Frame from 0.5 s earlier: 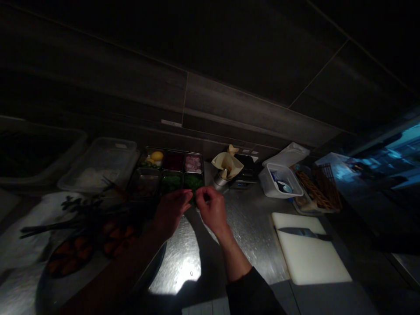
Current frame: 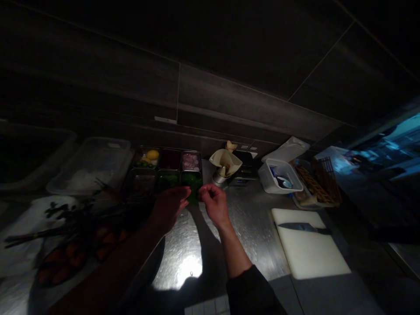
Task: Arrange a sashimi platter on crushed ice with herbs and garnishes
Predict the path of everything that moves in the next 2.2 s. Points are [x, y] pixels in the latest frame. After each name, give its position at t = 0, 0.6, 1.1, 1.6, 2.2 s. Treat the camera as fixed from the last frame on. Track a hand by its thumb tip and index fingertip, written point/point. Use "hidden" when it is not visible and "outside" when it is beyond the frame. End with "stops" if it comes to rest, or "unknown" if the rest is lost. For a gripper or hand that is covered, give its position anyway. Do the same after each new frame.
green shiso leaf: [193, 196] [195, 190] [198, 197] [132, 293] [71, 293]
left hand: [190, 191]/[190, 189] [188, 187]/[188, 187] [206, 208]/[210, 194] [133, 309]/[142, 295] [66, 301]/[65, 298]
right hand: [199, 189]/[198, 192] [202, 186]/[201, 189] [215, 191]/[210, 193] [142, 296]/[138, 300] [87, 302]/[92, 290]

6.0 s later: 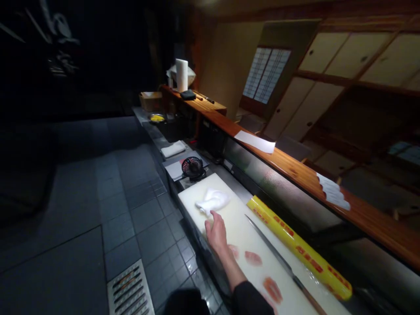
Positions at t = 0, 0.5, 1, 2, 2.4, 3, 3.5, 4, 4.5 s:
right hand: [210, 222]/[212, 212] [168, 188]/[166, 185] [178, 160]/[181, 160] [182, 157]/[183, 158] [181, 158]/[182, 159] [184, 157]/[185, 157] [186, 155]/[189, 156] [183, 157]/[185, 156] [189, 154]/[190, 154]

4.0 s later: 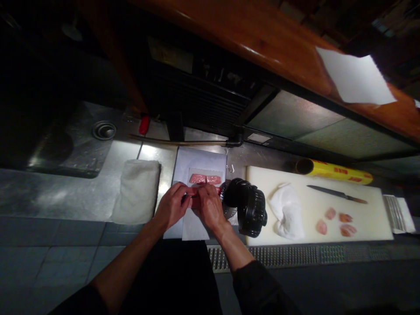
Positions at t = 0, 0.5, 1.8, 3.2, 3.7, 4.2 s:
left hand: [188, 194]/[192, 193] [186, 195]/[189, 191] [193, 182]/[198, 171] [193, 185]/[193, 171] stops
right hand: [197, 198]/[193, 191] [201, 183]/[197, 177] [213, 184]/[215, 180] [214, 194]/[213, 188] unknown

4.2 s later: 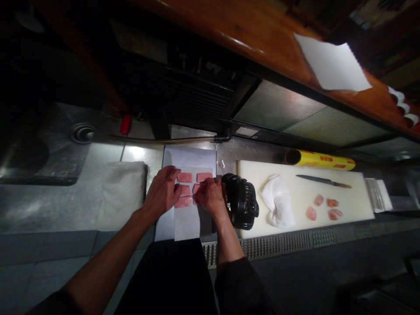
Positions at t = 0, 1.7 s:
left hand: [180, 184]/[181, 171] [189, 195]/[191, 184]
right hand: [202, 192]/[204, 185] [205, 206]/[203, 203]

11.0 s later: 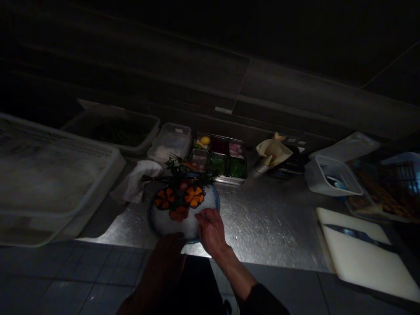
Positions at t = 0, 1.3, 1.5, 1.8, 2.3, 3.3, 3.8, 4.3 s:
small lemon slice: hidden hidden [206, 136] [236, 179] [197, 211] [201, 214] hidden hidden
right hand: [204, 222]/[195, 215] [197, 136]/[198, 139] [206, 136]/[207, 137] [237, 180]/[237, 180] [203, 209]/[199, 211] outside unknown

